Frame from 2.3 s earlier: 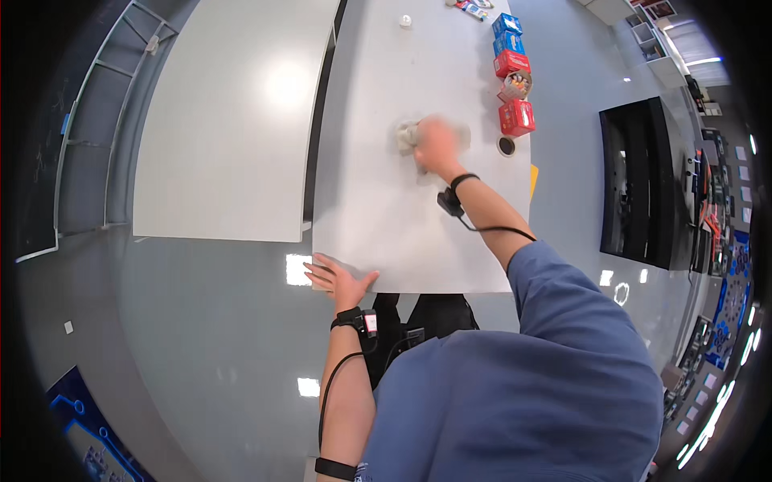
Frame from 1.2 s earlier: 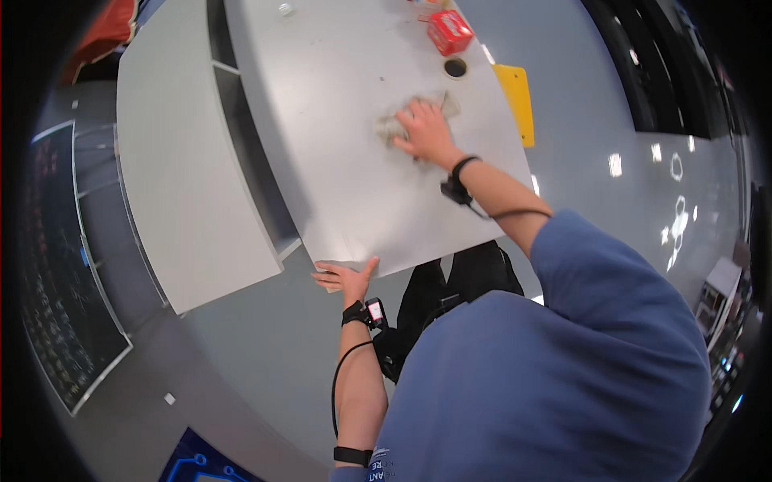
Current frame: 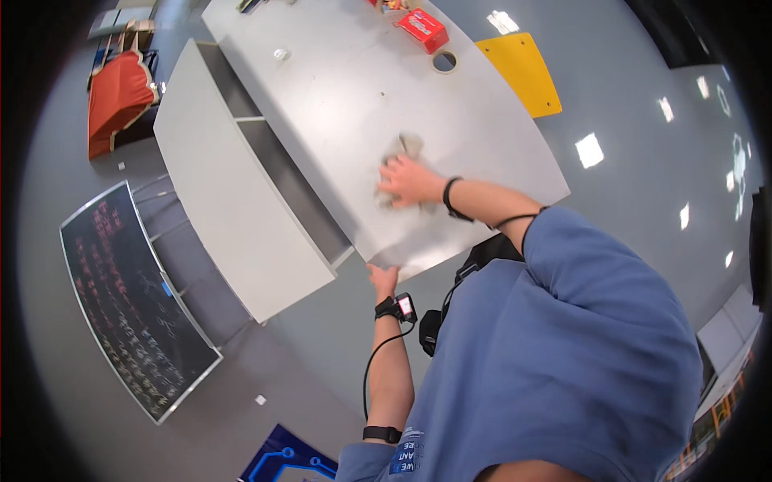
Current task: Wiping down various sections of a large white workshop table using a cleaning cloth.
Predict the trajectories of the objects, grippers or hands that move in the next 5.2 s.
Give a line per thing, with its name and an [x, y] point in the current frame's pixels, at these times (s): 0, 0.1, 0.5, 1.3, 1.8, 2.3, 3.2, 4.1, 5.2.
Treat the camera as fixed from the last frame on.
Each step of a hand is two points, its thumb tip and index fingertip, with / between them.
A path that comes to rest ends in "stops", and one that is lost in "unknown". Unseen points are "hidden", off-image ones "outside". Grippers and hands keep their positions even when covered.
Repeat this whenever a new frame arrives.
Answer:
beige cleaning cloth: [401, 172] [411, 208] [409, 179] [440, 246] [345, 130] [394, 243] [515, 129] [527, 170] [535, 152]
left hand: [400, 265]/[364, 267] [391, 263]/[369, 267] [403, 251]/[376, 261] [383, 251]/[387, 250] [381, 248]/[386, 247] [375, 289]/[387, 267] [439, 200]/[411, 195] [439, 204]/[411, 198] [431, 204]/[404, 200]
right hand: [394, 204]/[386, 186] [417, 245]/[401, 231] [418, 208]/[402, 197] [457, 269]/[438, 260] [336, 147]/[330, 129] [404, 266]/[387, 253] [505, 155]/[505, 120] [521, 197]/[513, 164] [533, 168]/[545, 144]

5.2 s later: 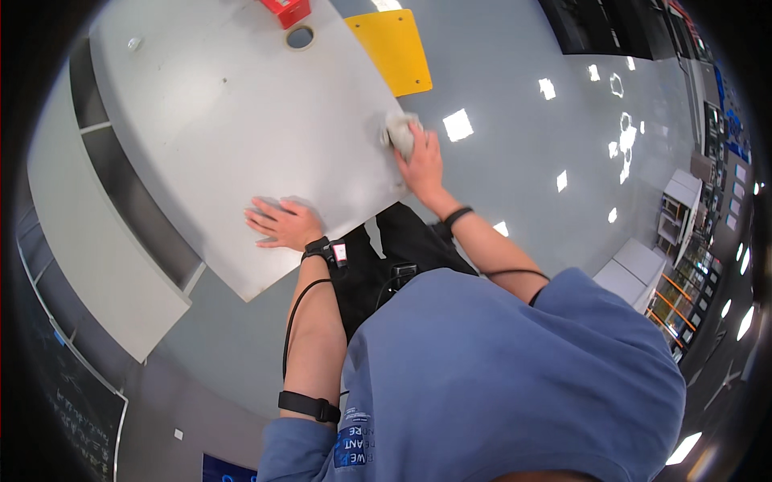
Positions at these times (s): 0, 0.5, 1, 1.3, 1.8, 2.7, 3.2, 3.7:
beige cleaning cloth: [401, 134] [440, 153] [326, 196] [330, 181] [404, 132] [346, 165] [196, 215] [178, 233]
left hand: [282, 200]/[253, 198] [283, 194]/[253, 192] [246, 214]/[229, 194] [217, 255]/[209, 242] [226, 255]/[222, 243] [214, 285]/[224, 277] [162, 301]/[144, 306] [141, 272]/[128, 275]
right hand: [397, 151]/[412, 125] [426, 159]/[454, 155] [312, 200]/[340, 197] [320, 190]/[346, 182] [395, 136]/[426, 132] [336, 159]/[355, 161] [209, 229]/[195, 193] [177, 260]/[162, 229]

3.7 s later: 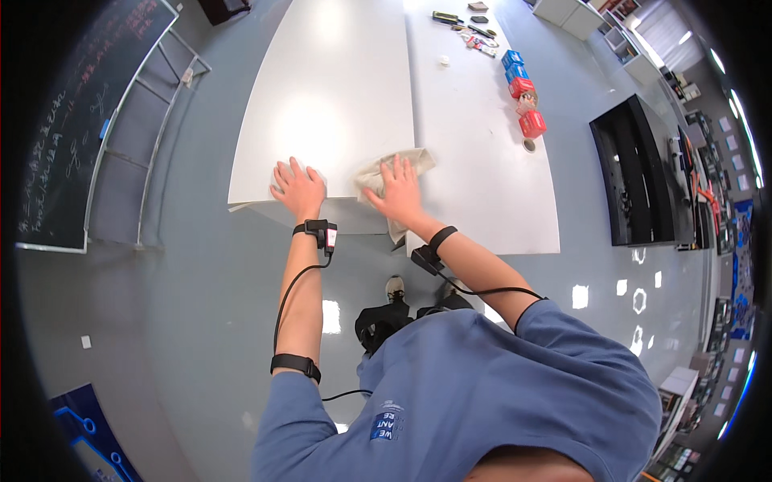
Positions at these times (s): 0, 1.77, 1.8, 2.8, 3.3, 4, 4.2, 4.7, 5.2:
beige cleaning cloth: [393, 176] [323, 146] [320, 152] [342, 111] [322, 149] [258, 159] [270, 171] [412, 138] [278, 119]
left hand: [309, 169]/[290, 158] [259, 180]/[242, 167] [256, 180]/[239, 166] [256, 167]/[252, 151] [224, 176]/[224, 169] [211, 196]/[212, 191] [218, 171]/[217, 165] [273, 166]/[252, 154] [278, 173]/[255, 160]
right hand: [366, 191]/[381, 163] [305, 161]/[322, 137] [297, 170]/[315, 145] [309, 115]/[336, 101] [297, 165]/[313, 143] [236, 174]/[253, 148] [249, 188]/[260, 161] [407, 123]/[431, 118] [259, 133]/[270, 112]

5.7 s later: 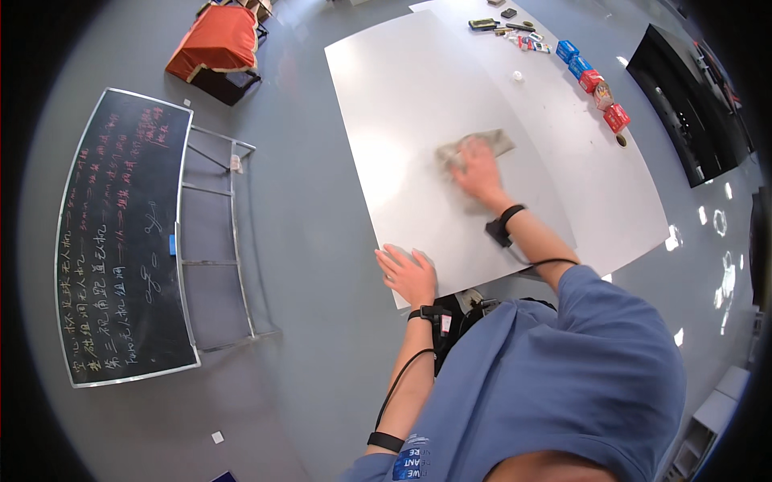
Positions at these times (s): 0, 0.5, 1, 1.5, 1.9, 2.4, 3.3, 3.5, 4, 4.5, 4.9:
beige cleaning cloth: [473, 154] [473, 116] [388, 202] [457, 230] [524, 214] [524, 229] [491, 212] [477, 210] [428, 224] [407, 145] [438, 241]
left hand: [414, 253]/[385, 247] [418, 256]/[389, 250] [419, 258]/[388, 250] [409, 256]/[383, 247] [407, 250]/[382, 243] [406, 244]/[380, 238] [419, 240]/[393, 235] [419, 242]/[393, 236] [418, 254]/[392, 246] [365, 261]/[367, 257] [376, 239]/[381, 239]
right hand: [451, 165]/[462, 143] [452, 117]/[464, 100] [380, 224]/[374, 201] [446, 249]/[442, 222] [508, 219]/[518, 192] [521, 244]/[535, 203] [499, 232]/[492, 201] [476, 233]/[474, 201] [420, 234]/[423, 215] [396, 151]/[404, 137] [434, 251]/[439, 235]

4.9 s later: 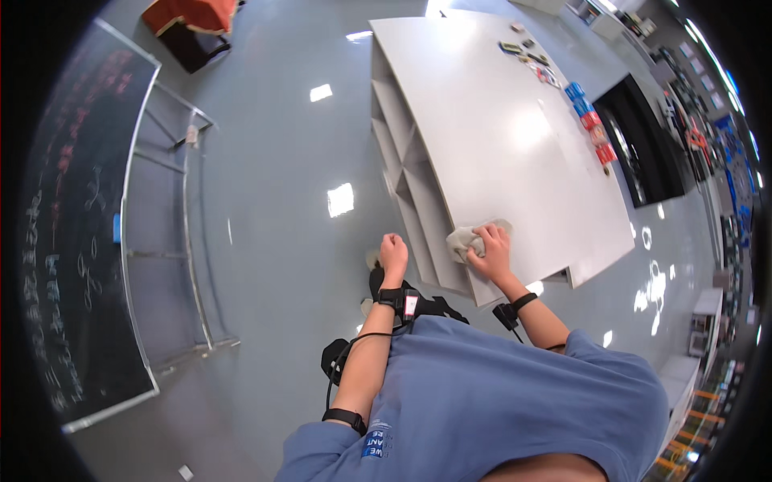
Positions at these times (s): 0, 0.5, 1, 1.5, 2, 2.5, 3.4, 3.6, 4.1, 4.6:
beige cleaning cloth: [475, 240] [441, 164] [540, 155] [499, 143] [421, 179] [478, 158] [453, 130] [416, 128] [456, 129] [521, 136]
left hand: [395, 234]/[395, 234] [400, 176]/[397, 171] [428, 116]/[432, 99] [429, 120]/[434, 102] [431, 97]/[440, 83] [429, 88]/[437, 77] [429, 85]/[438, 76] [429, 84]/[438, 74] [422, 97]/[432, 85] [419, 96]/[428, 84]
right hand: [471, 249]/[476, 233] [434, 168]/[443, 158] [534, 150]/[547, 154] [488, 138]/[504, 140] [410, 175]/[429, 178] [469, 152]/[485, 155] [439, 122]/[452, 126] [403, 121]/[416, 123] [443, 124]/[457, 126] [516, 126]/[528, 135]

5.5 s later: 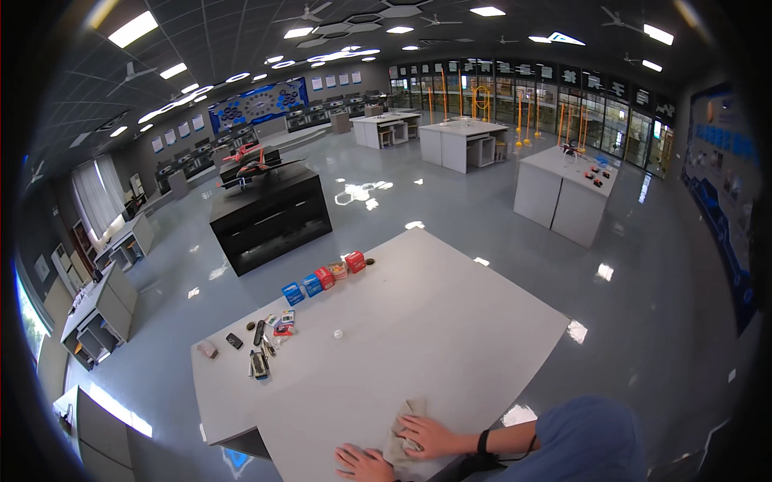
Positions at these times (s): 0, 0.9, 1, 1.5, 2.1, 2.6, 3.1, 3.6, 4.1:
beige cleaning cloth: [407, 433] [362, 357] [359, 357] [359, 369] [375, 422] [397, 445] [358, 466] outside [391, 463]
left hand: [370, 452]/[348, 447] [375, 460]/[352, 455] [377, 461]/[354, 457] [376, 456]/[353, 452] [358, 449]/[341, 442] [405, 438]/[391, 426] [363, 460]/[341, 451] outside [401, 457]/[382, 444]
right hand: [407, 449]/[399, 431] [356, 368]/[356, 350] [353, 362]/[356, 348] [355, 382]/[353, 364] [375, 445]/[369, 421] [413, 418]/[405, 405] [430, 409]/[425, 395] stops

